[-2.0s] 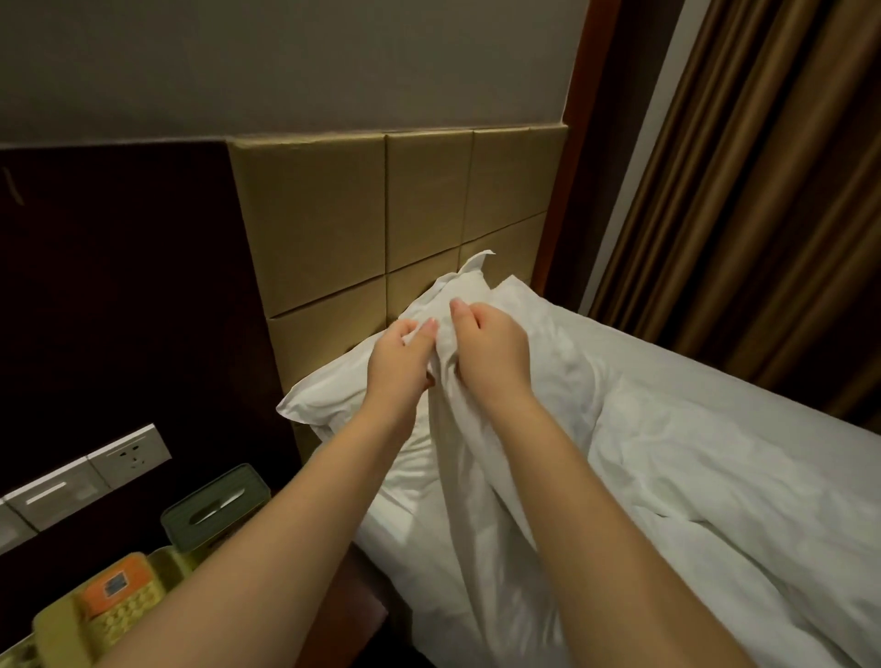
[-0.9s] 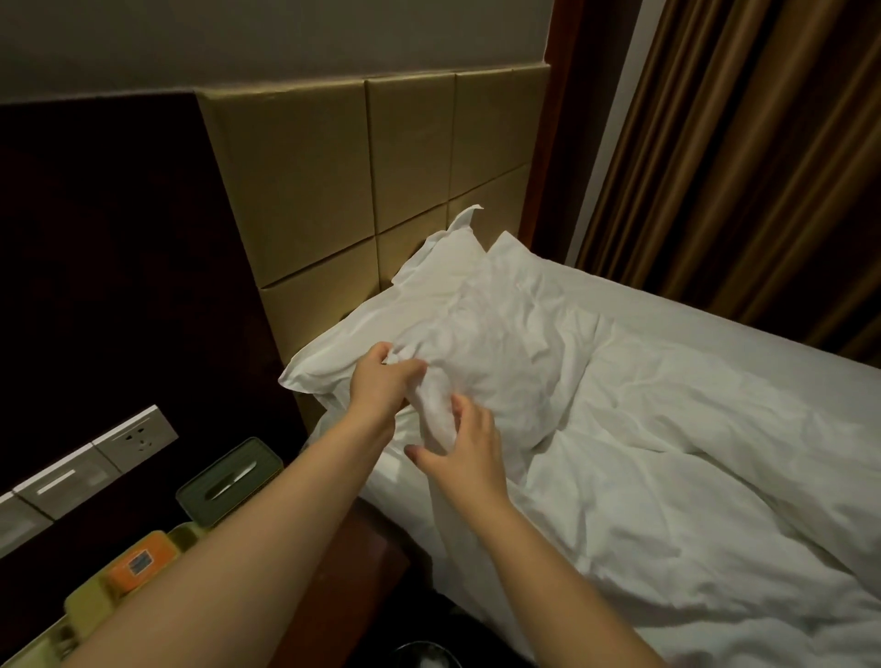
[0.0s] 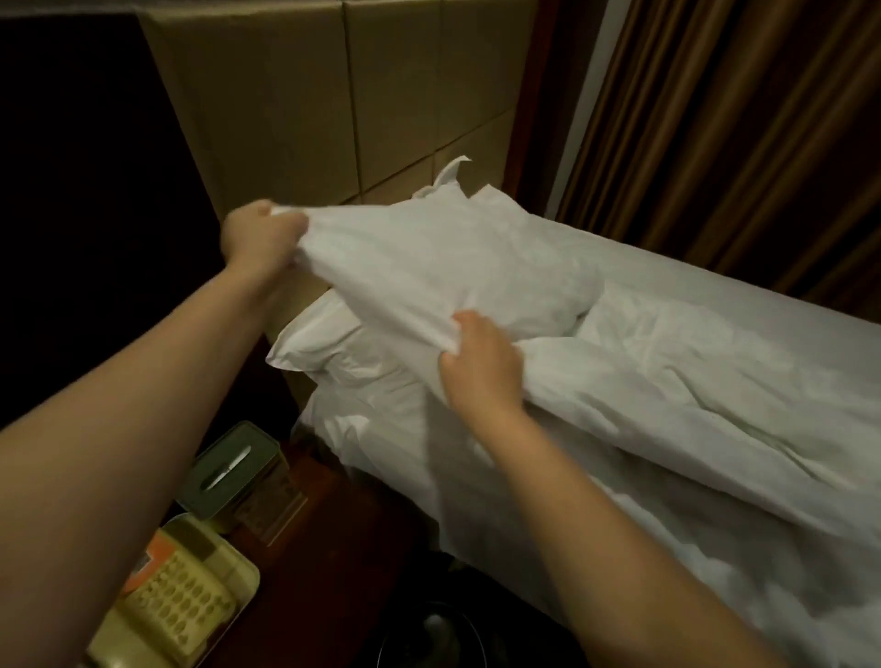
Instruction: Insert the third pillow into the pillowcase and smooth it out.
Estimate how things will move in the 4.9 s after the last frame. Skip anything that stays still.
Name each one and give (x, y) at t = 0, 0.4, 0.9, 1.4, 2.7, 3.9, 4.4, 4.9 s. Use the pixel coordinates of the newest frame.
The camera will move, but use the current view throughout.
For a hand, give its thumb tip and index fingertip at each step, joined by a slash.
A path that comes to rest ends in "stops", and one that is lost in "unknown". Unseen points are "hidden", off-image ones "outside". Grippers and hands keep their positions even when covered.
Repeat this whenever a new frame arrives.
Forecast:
white duvet: (674, 399) (680, 475) (682, 439) (682, 439) (682, 439) outside outside outside
left hand: (304, 219)/(301, 228) (327, 433)/(314, 414) (551, 505)/(551, 472) outside outside outside outside unknown
right hand: (455, 347)/(454, 319) (456, 494)/(477, 437) (636, 585)/(652, 520) outside outside outside outside unknown

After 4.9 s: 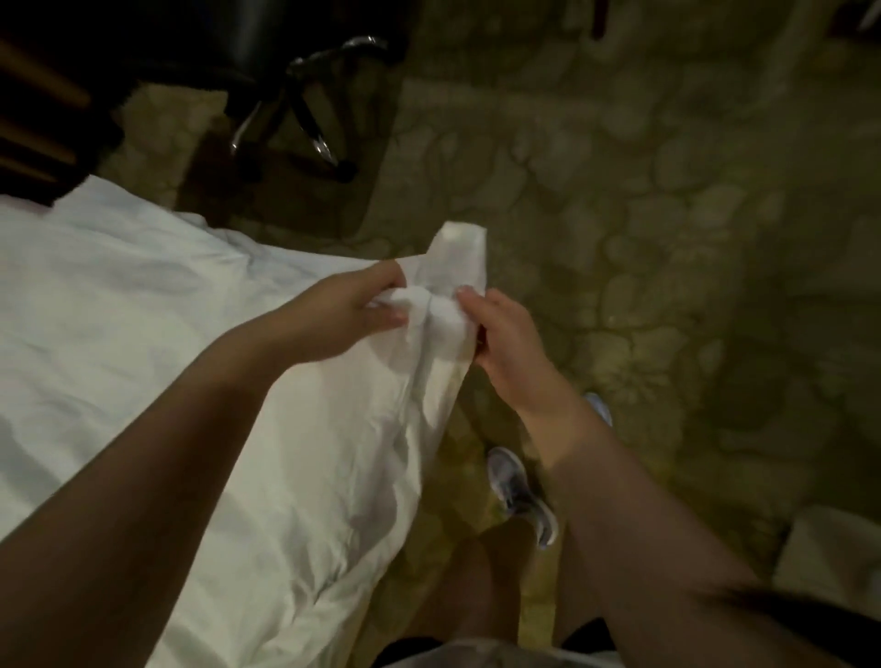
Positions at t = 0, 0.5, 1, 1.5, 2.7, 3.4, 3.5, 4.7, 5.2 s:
white duvet: (138, 344) hidden hidden hidden hidden hidden hidden outside outside
left hand: (412, 306)/(411, 303) outside unknown
right hand: (453, 291)/(444, 294) (44, 366)/outside outside outside outside unknown

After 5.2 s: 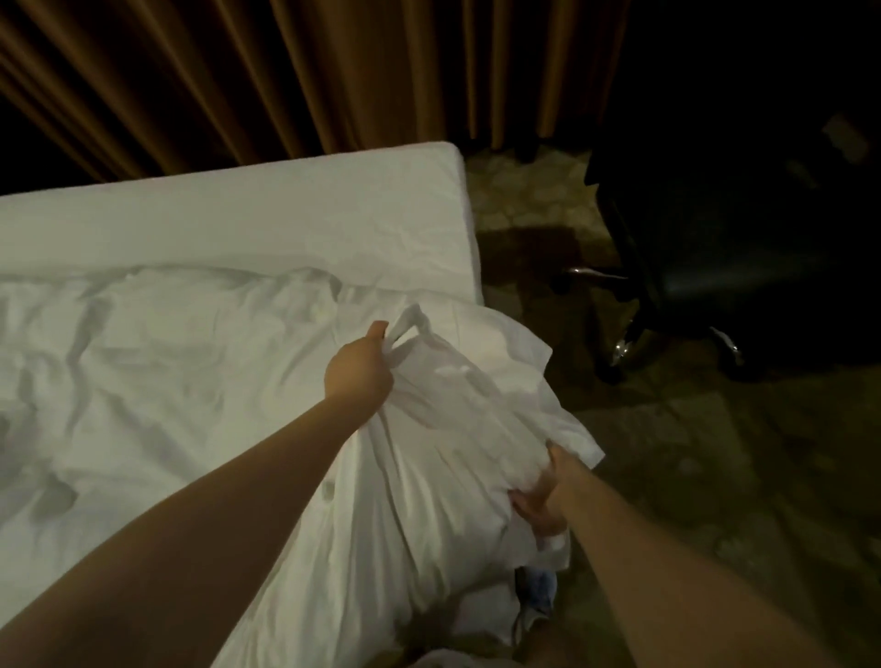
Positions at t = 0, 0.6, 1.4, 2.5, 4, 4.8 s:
white duvet: (179, 393) (26, 396) outside (121, 406) (121, 406) (218, 414)
left hand: (374, 360)/(385, 336) (166, 317)/(154, 333) (624, 666)/(608, 617) outside outside outside
right hand: (555, 440)/(548, 451) (403, 264)/(398, 272) (686, 622)/(661, 641) outside outside (20, 651)/(37, 640)

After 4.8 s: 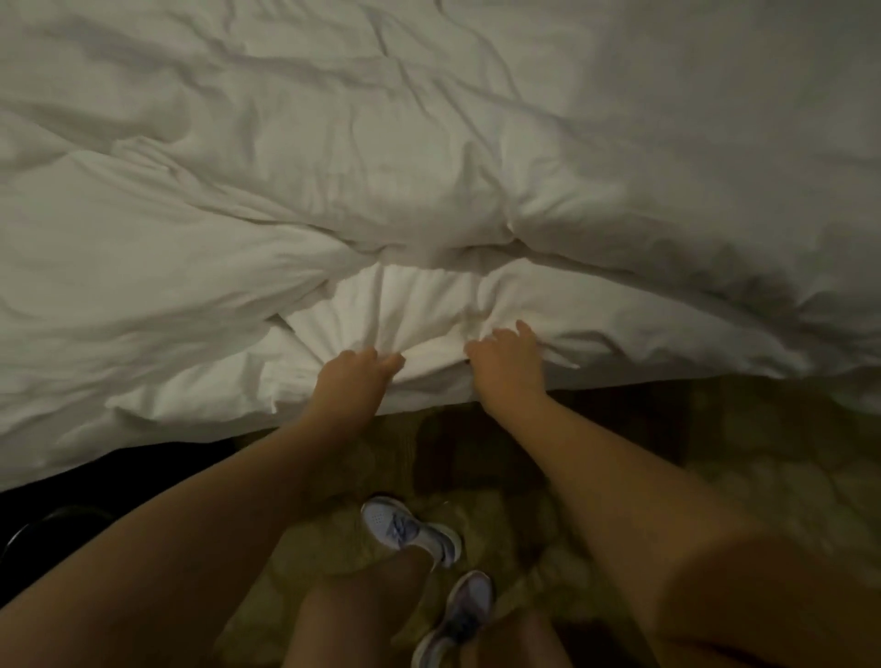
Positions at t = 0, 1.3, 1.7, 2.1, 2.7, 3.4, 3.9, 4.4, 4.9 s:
white duvet: (413, 207) (347, 208) (256, 220) (338, 191) (338, 191) (628, 219) (651, 275) (650, 313) (659, 302)
left hand: (376, 369)/(399, 344) (236, 326)/(252, 298) (97, 469)/(121, 442) (260, 463)/(250, 380) (676, 441)/(710, 352) (586, 324)/(629, 269) (588, 374)/(636, 336) (585, 412)/(634, 384) (640, 390)/(681, 365)
right hand: (477, 353)/(471, 351) (364, 371)/(350, 309) (320, 354)/(308, 325) (310, 441)/(295, 347) (827, 452)/(828, 372) (753, 316)/(734, 282) (756, 361)/(743, 322) (771, 381)/(770, 344) outside

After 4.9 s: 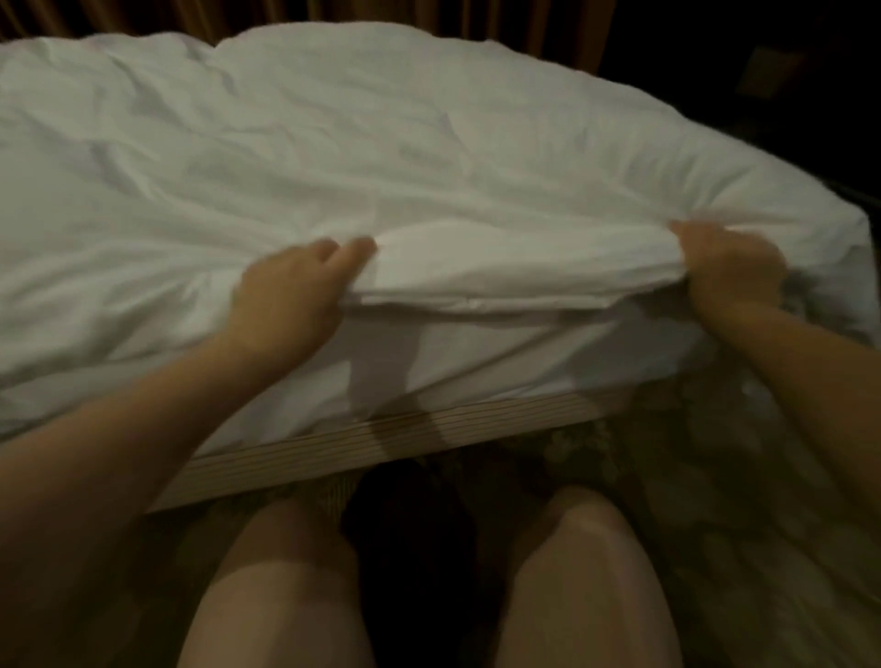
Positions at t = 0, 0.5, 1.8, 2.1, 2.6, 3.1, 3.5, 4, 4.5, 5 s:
white duvet: (330, 179) (281, 202) (99, 186) (40, 200) outside outside outside outside outside outside
left hand: (330, 292)/(365, 240) (355, 373)/(384, 335) (161, 367)/(102, 306) (104, 380)/(78, 325) outside outside outside outside outside outside
right hand: (686, 253)/(698, 234) (677, 316)/(683, 269) (176, 371)/(114, 269) (166, 353)/(121, 276) (43, 443)/outside outside outside outside outside outside

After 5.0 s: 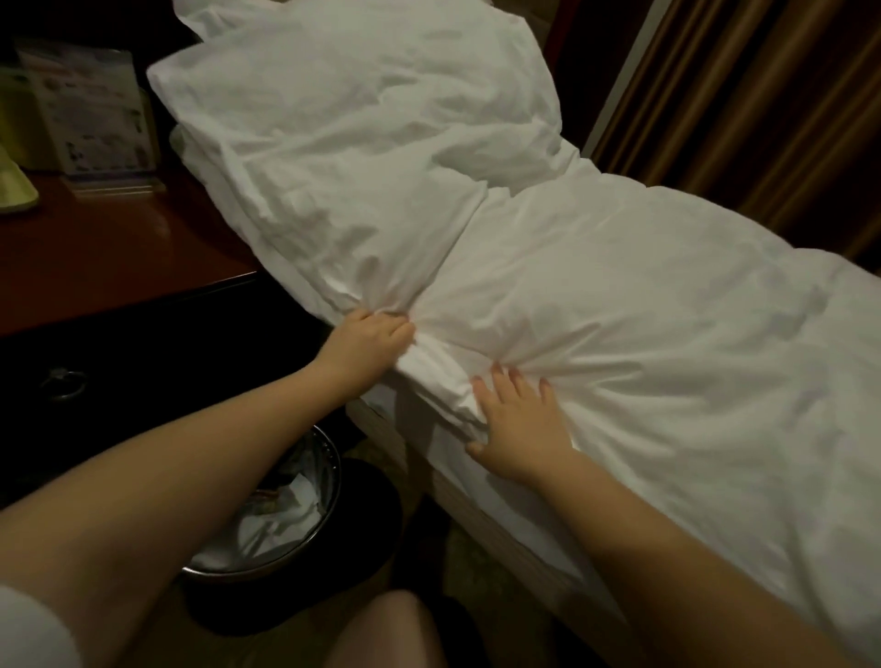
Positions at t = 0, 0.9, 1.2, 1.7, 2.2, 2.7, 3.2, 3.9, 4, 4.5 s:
white duvet: (619, 303) (544, 259) (515, 240) (537, 214) (566, 133) (679, 470) stops
left hand: (392, 348)/(399, 347) (343, 348)/(382, 311) (322, 242)/(320, 204) (286, 167)/(271, 181) (299, 87)/(223, 72) outside outside unknown
right hand: (465, 434)/(475, 365) (416, 319)/(405, 286) (378, 269)/(371, 245) (383, 203)/(369, 163) (403, 70)/(386, 30) outside outside unknown

